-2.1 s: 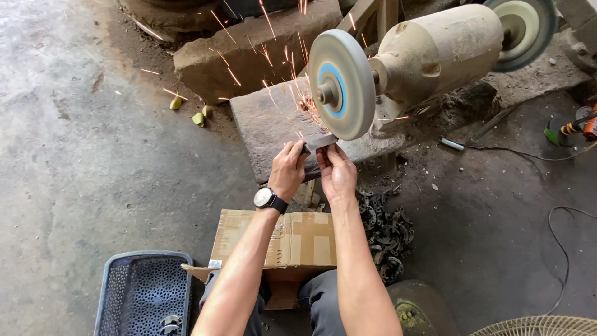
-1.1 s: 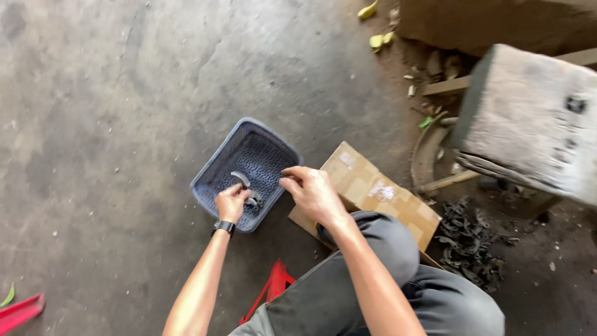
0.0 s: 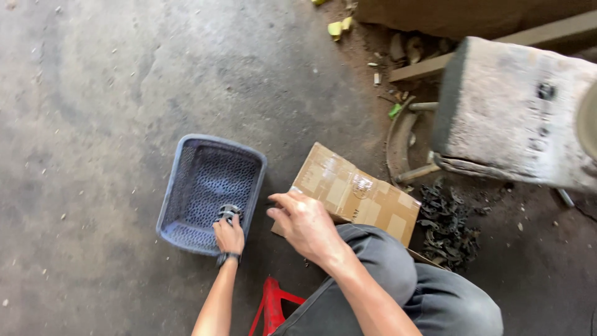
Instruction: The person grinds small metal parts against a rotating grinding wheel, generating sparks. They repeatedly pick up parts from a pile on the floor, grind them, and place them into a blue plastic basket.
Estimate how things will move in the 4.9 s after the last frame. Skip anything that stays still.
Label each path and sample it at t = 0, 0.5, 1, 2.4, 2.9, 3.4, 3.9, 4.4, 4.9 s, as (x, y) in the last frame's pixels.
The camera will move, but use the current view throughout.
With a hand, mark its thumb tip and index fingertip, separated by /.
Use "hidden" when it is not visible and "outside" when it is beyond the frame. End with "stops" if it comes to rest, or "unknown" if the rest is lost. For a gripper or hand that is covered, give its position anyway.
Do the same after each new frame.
curved metal part: (226, 217) (253, 226) stops
blue plastic basket: (212, 195) (226, 191) (237, 175) (220, 181) stops
curved metal part: hidden hidden hidden hidden (530, 204) (564, 168) (538, 153) stops
left hand: (237, 216)/(228, 220) (258, 225)/(258, 207) (267, 213)/(266, 195) (566, 278)/(572, 250) (534, 236)/(536, 209) (550, 178)/(534, 173) (554, 158)/(551, 149) stops
right hand: (270, 212)/(271, 199) (350, 193)/(345, 182) (407, 211)/(401, 197) (452, 212)/(457, 212) (521, 205)/(520, 198) (557, 176)/(560, 170) (534, 165)/(529, 157) (551, 164)/(545, 154) (555, 164)/(549, 154)

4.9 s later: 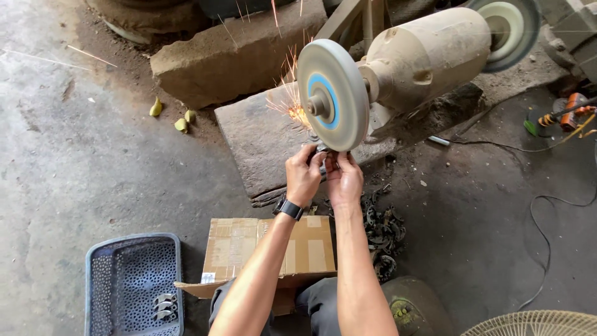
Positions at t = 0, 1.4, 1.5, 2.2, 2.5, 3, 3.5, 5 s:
left hand: (320, 153)/(318, 146) (318, 158)/(317, 151) (317, 159)/(317, 152) (316, 155)/(316, 147) (323, 152)/(322, 145) (321, 156)/(319, 148) (313, 163)/(309, 154) (316, 161)/(314, 152)

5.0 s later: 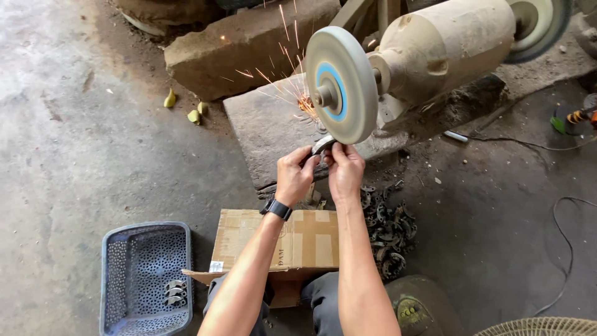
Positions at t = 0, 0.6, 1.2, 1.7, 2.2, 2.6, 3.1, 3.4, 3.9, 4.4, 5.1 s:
curved metal part: (323, 144) (322, 145) (329, 148) (309, 146) (313, 143) (311, 143) (313, 144) (318, 143) (304, 143) (309, 140) (316, 144)
left hand: (315, 157)/(313, 148) (317, 157)/(315, 146) (326, 154)/(323, 145) (297, 161)/(295, 149) (305, 159)/(304, 151) (302, 159)/(300, 150) (304, 158)/(302, 149) (308, 157)/(308, 147) (291, 159)/(289, 147) (299, 154)/(297, 145) (307, 154)/(304, 145)
right hand: (338, 143)/(335, 137) (336, 143)/(333, 138) (347, 146)/(344, 139) (320, 149)/(316, 144) (325, 146)/(322, 142) (323, 147)/(319, 143) (327, 147)/(322, 144) (332, 147)/(327, 144) (316, 149)/(310, 145) (321, 146)/(317, 143) (331, 148)/(327, 143)

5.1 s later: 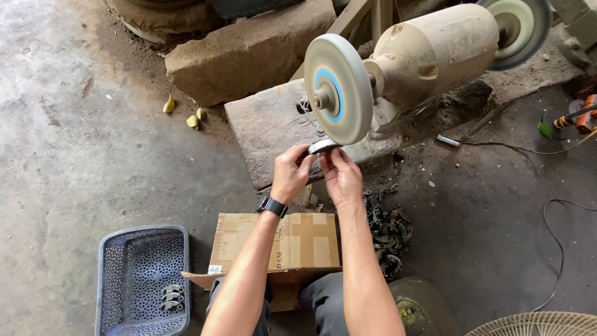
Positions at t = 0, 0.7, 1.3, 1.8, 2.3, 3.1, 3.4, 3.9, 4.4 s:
left hand: (313, 155)/(310, 146) (326, 151)/(324, 144) (326, 158)/(324, 152) (330, 156)/(327, 151) (330, 153)/(329, 147) (324, 156)/(321, 151) (319, 153)/(318, 147) (328, 149)/(327, 141) (327, 151)/(324, 144)
right hand: (336, 150)/(332, 145) (350, 148)/(345, 141) (351, 151)/(350, 142) (355, 147)/(352, 140) (356, 145)/(351, 138) (345, 149)/(341, 144) (342, 150)/(338, 144) (352, 148)/(346, 142) (352, 144)/(348, 137)

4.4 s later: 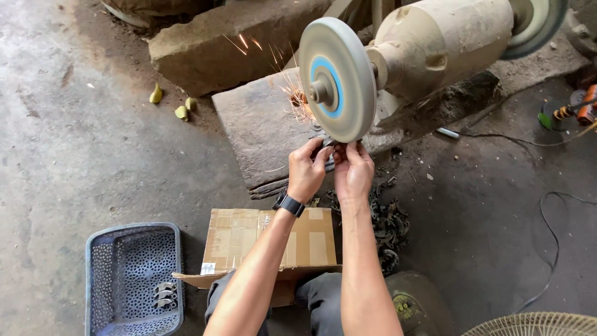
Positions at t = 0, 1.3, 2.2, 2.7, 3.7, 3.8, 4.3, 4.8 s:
left hand: (328, 148)/(324, 141) (326, 144)/(323, 135) (306, 149)/(304, 138) (327, 153)/(324, 146) (323, 157)/(324, 150) (312, 157)/(311, 146) (338, 155)/(340, 151) (342, 152)/(341, 151)
right hand: (353, 141)/(349, 134) (346, 143)/(338, 140) (330, 145)/(326, 139) (348, 143)/(345, 136) (346, 141)/(342, 135) (338, 145)/(334, 138) (362, 140)/(357, 135) (365, 139)/(360, 133)

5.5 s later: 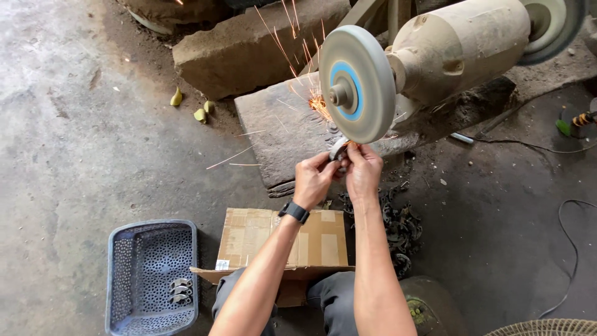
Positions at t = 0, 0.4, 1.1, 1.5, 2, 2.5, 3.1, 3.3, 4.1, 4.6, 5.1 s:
curved metal part: (340, 146) (331, 143) (330, 140) (329, 141) (327, 141) (326, 138) (322, 139) (323, 140) (325, 137) (314, 138) (322, 146)
left hand: (335, 161)/(337, 157) (319, 158)/(320, 151) (323, 152)/(322, 143) (323, 151)/(322, 141) (315, 155)/(315, 145) (317, 151)/(316, 141) (308, 153)/(307, 142) (310, 153)/(310, 142) (314, 148)/(313, 139) (300, 153)/(299, 142) (306, 159)/(307, 147)
right hand: (352, 141)/(348, 139) (341, 148)/(337, 143) (348, 145)/(345, 139) (348, 145)/(346, 139) (338, 148)/(333, 142) (339, 144)/(336, 139) (333, 145)/(328, 140) (334, 146)/(329, 141) (337, 145)/(333, 141) (327, 145)/(322, 140) (334, 152)/(329, 147)

